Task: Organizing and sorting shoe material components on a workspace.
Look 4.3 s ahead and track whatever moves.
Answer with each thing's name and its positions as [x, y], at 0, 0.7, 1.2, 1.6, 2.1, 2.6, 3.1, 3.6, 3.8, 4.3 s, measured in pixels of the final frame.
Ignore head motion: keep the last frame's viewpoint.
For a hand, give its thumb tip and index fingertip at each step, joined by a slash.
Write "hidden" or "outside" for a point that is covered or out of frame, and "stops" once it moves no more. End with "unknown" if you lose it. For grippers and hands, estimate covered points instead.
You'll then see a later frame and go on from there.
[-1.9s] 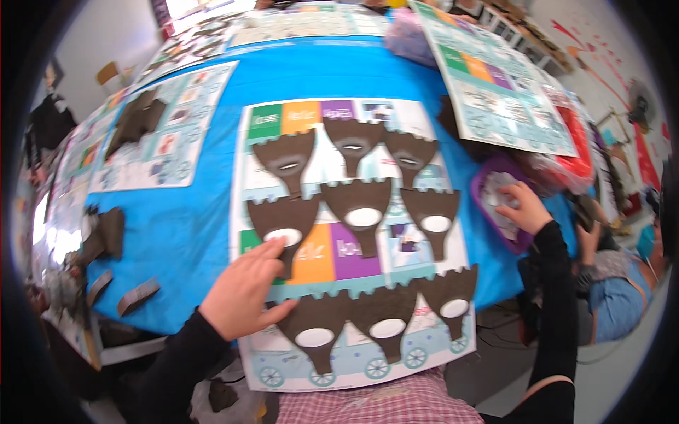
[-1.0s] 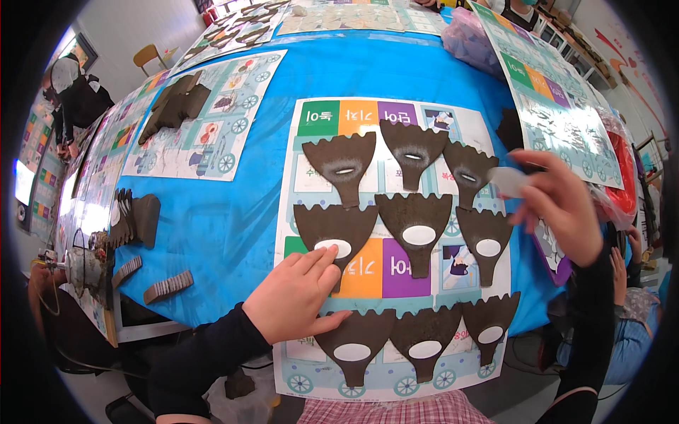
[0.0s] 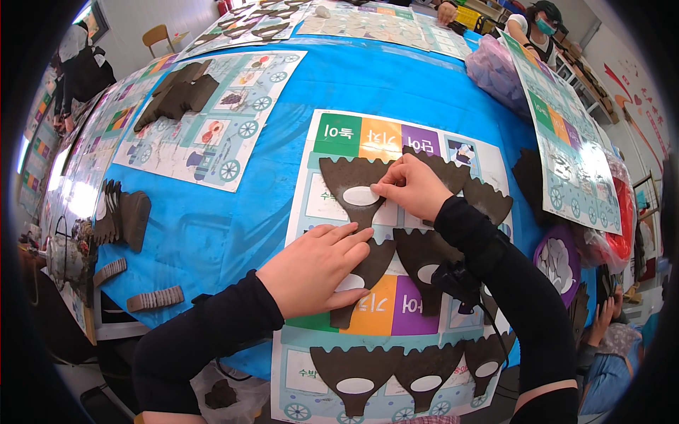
white oval patch: hidden hidden hidden hidden hidden [480, 203] [432, 193] [428, 194] [428, 194] [444, 197]
brown scalloped shoe piece: [440, 172] [440, 172] [440, 172] [440, 172] [446, 192] [437, 185] stops
left hand: [364, 290]/[356, 253] [368, 262]/[353, 225] [367, 251]/[366, 203] [384, 219]/[374, 190] [421, 205]/[434, 151] [435, 262]/[441, 223] [429, 272]/[441, 228] [427, 273]/[440, 228] [428, 273]/[439, 229] [441, 248]/[450, 202]
right hand: [374, 190]/[386, 192] [387, 167]/[398, 144] [553, 264]/[557, 255] [539, 252]/[547, 236] [554, 259]/[558, 247] [501, 203]/[492, 199] [447, 192]/[448, 196] [443, 193]/[445, 199] [444, 191]/[449, 201] [478, 218]/[489, 214]

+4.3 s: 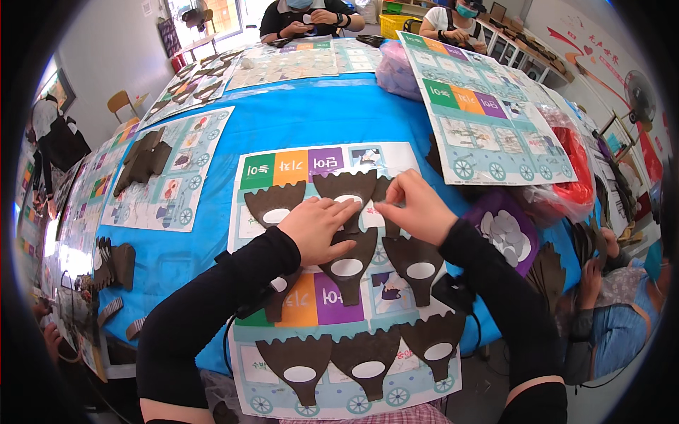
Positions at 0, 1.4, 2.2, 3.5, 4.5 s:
white oval patch: hidden [435, 196] [407, 192] [401, 206] [426, 217]
left hand: [353, 244]/[355, 203] [364, 240]/[369, 204] [403, 276]/[398, 233] [400, 277]/[398, 232] [398, 233]/[390, 206]
right hand: [379, 209]/[393, 203] [428, 191]/[423, 189] [414, 182]/[413, 189] [399, 200]/[407, 209] [445, 232]/[444, 217]

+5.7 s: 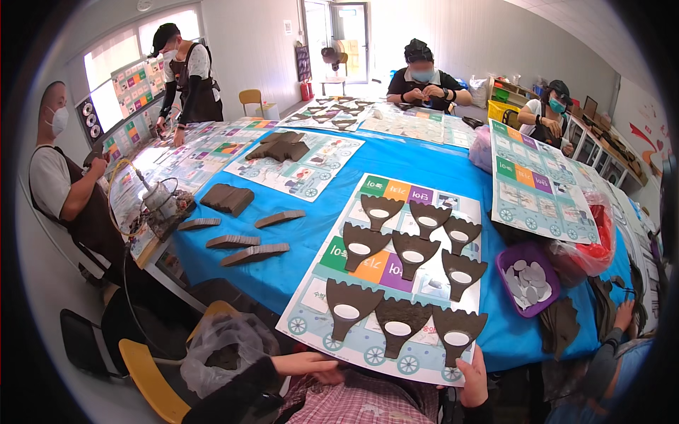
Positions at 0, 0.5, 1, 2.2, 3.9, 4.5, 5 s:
word-train poster sheet with brown pieces: [395, 271] [393, 264] [362, 208] [210, 154] stops
thick bundle of brown strips: [233, 242] [233, 242] [233, 242] [233, 242] [238, 248] [229, 223] [298, 213]
left hand: [335, 362]/[340, 376] [367, 355]/[373, 351] [341, 314]/[355, 309] [200, 168]/[202, 167] [232, 259]/[231, 243] [229, 239]/[227, 231] [297, 230]/[296, 223]
right hand: [455, 365]/[464, 340] [447, 367]/[470, 337] [448, 325]/[464, 292] [388, 311]/[396, 288] [385, 299]/[391, 277] [382, 293]/[389, 269] [298, 242]/[315, 205]

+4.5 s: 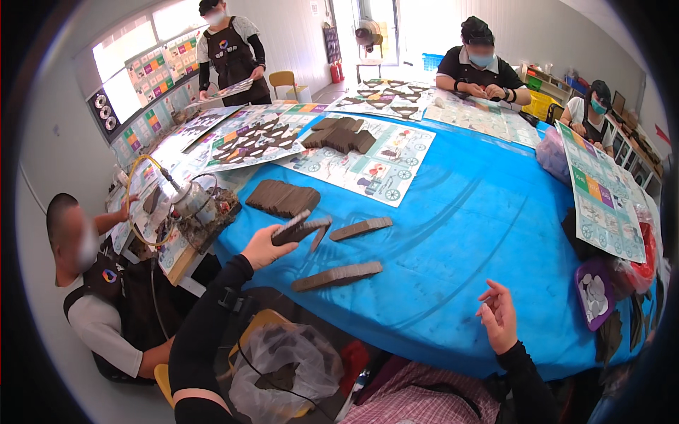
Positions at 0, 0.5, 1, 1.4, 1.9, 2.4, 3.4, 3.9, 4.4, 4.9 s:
thick bundle of brown strips: [298, 229] [415, 228] [493, 291] [492, 293] [486, 294] [515, 280] hidden hidden hidden hidden
bunch of brown pieces with white patch: hidden hidden hidden hidden hidden hidden [617, 209] [617, 209] [597, 201] [609, 204]
left hand: [298, 247]/[291, 235] [409, 247]/[400, 235] [485, 294]/[484, 289] [489, 299]/[488, 291] [480, 296]/[482, 288] [494, 309]/[487, 285] [500, 347]/[514, 327] [499, 344]/[511, 327] [503, 350]/[517, 329] [511, 338]/[517, 317]
right hand: [483, 308]/[489, 282] [411, 262]/[427, 216] [486, 308]/[492, 283] [485, 315]/[499, 285] [483, 314]/[496, 284] [497, 305]/[521, 273] unknown

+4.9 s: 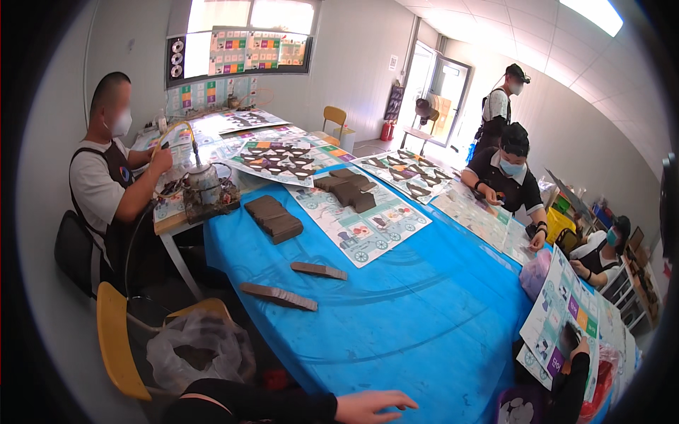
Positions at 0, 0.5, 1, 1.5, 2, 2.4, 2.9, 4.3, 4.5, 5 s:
stack of brown strips: [279, 296] [279, 296] [279, 296] [276, 295] [292, 300] [316, 308] [376, 341] outside outside outside
small stack of brown strips: hidden hidden hidden hidden hidden hidden hidden [449, 398] [481, 413] outside
bunch of brown pieces with white patch: [573, 337] [378, 370] [169, 217] [168, 204] [168, 204] hidden hidden hidden hidden hidden
left hand: [398, 419]/[414, 404] [371, 358]/[390, 342] [156, 223]/[154, 223] [246, 294]/[245, 283] [278, 308]/[283, 288] [302, 318]/[303, 302] [352, 364]/[368, 327] [445, 401]/[445, 397] [483, 416]/[485, 409] outside
right hand: [564, 328]/[571, 307] [420, 377]/[396, 354] [433, 397]/[444, 369] [410, 410]/[420, 385] outside/[393, 410] [320, 379]/[332, 360] [349, 359]/[359, 346] outside unknown

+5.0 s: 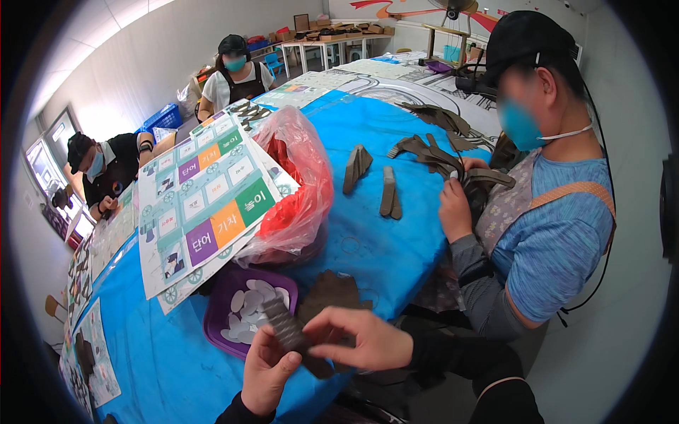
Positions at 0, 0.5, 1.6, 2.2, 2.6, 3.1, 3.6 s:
small stack of brown strips: [292, 334] [385, 226] hidden hidden hidden hidden hidden
clean word-train poster sheet: [202, 201] [202, 201] [124, 360] [188, 380] [189, 377] [196, 374] [199, 367]
glue-stained word-train poster sheet: [212, 267] [212, 267] [212, 267] [165, 223] [143, 188] [148, 197] [93, 121]
left hand: [294, 353]/[284, 330] [236, 389]/[232, 372] outside/[120, 421] outside stops
right hand: [315, 348]/[307, 323] [396, 209]/[405, 193] [269, 395]/[260, 391] [178, 268]/[174, 270] [171, 180]/[169, 182] [167, 215]/[173, 207] [116, 83]/[128, 83]

